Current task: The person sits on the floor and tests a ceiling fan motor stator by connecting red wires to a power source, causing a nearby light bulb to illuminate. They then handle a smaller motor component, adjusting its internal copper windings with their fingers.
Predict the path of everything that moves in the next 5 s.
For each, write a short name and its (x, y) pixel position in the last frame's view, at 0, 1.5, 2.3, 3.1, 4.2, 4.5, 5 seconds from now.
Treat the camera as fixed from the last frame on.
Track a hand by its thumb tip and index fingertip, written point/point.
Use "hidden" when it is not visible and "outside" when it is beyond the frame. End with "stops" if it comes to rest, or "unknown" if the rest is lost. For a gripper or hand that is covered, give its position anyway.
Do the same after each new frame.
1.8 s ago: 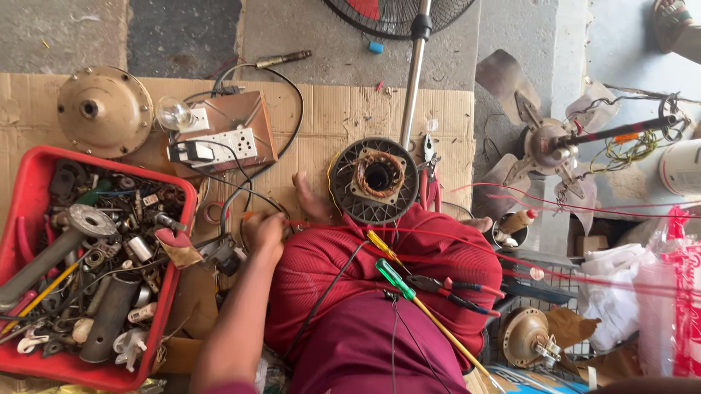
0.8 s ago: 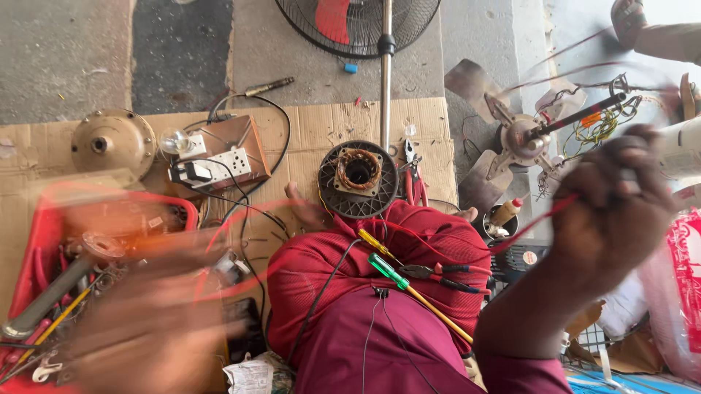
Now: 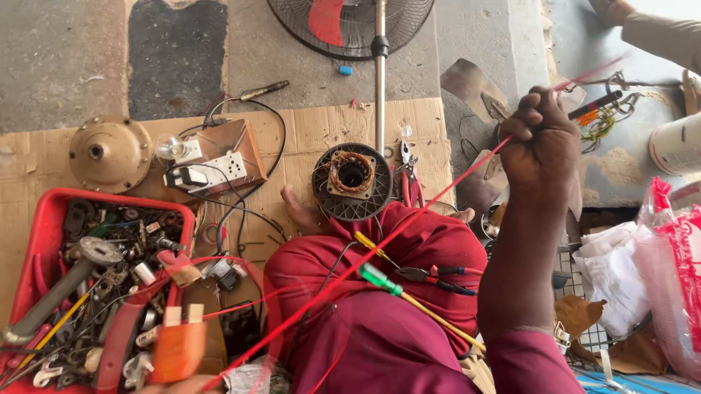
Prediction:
red test wires with orange plug: (361, 263) (310, 307) (303, 299) (257, 299) (234, 307) (241, 303) (244, 302)
left hand: (230, 358)/(236, 349) (219, 173)/(221, 178) (205, 161)/(221, 178) (358, 268)/(359, 259) (291, 243)/(293, 244) (316, 248)/(319, 247) (322, 245)/(323, 243)
right hand: (561, 91)/(550, 91) (495, 192)/(489, 192) (505, 194)/(499, 194) (427, 241)/(421, 234) (392, 224)/(390, 227) (378, 223)/(376, 228) (375, 225)/(373, 228)

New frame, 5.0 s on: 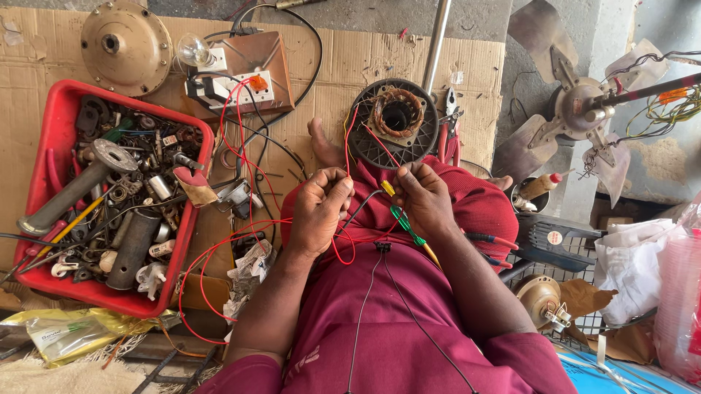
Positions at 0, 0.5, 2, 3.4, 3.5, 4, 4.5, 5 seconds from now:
right hand: (405, 170)/(402, 173) (406, 170)/(403, 173) (429, 156)/(425, 159) (434, 155)/(430, 158) stops

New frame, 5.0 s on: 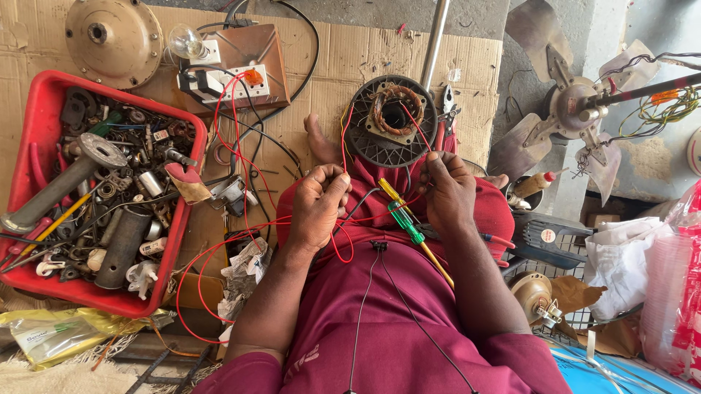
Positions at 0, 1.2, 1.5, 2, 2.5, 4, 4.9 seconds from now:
left hand: (346, 176)/(346, 175) (347, 178)/(347, 176) (346, 178)/(346, 176) (346, 178)/(347, 176) (347, 177)/(347, 176) (350, 193)/(352, 195) (349, 194)/(349, 195)

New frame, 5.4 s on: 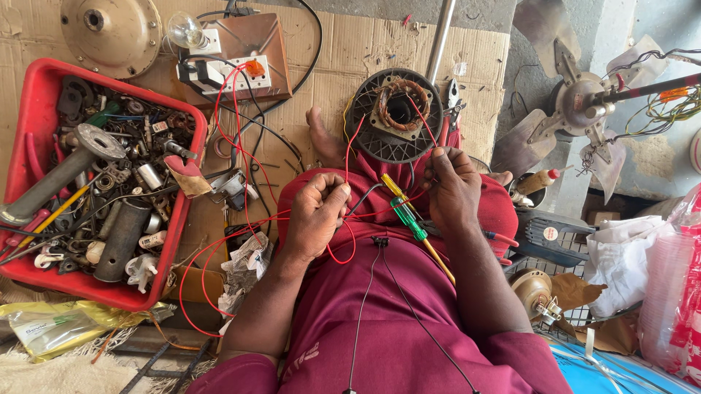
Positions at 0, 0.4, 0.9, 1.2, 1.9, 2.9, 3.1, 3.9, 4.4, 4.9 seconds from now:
left hand: (346, 187)/(347, 188) (347, 187)/(347, 188) (347, 186)/(348, 189) (348, 187)/(349, 190) (351, 188)/(353, 189) (347, 176)/(348, 176) (346, 172)/(346, 172) stops

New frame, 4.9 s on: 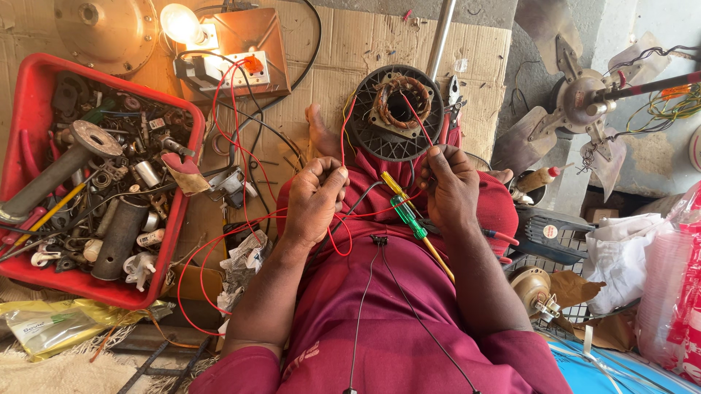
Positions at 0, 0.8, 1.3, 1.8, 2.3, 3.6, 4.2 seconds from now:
left hand: (343, 170)/(344, 168) (344, 170)/(345, 168) (343, 170)/(344, 170) (347, 192)/(349, 194) stops

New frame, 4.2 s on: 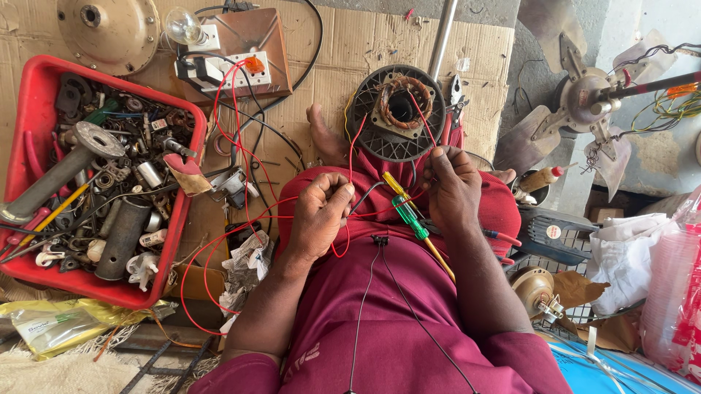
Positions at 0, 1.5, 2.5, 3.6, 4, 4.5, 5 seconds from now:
left hand: (351, 187)/(352, 188) (346, 177)/(347, 175) (347, 189)/(349, 190) (351, 189)/(352, 190) (347, 179)/(349, 180) (345, 173)/(346, 173) (346, 185)/(347, 186)

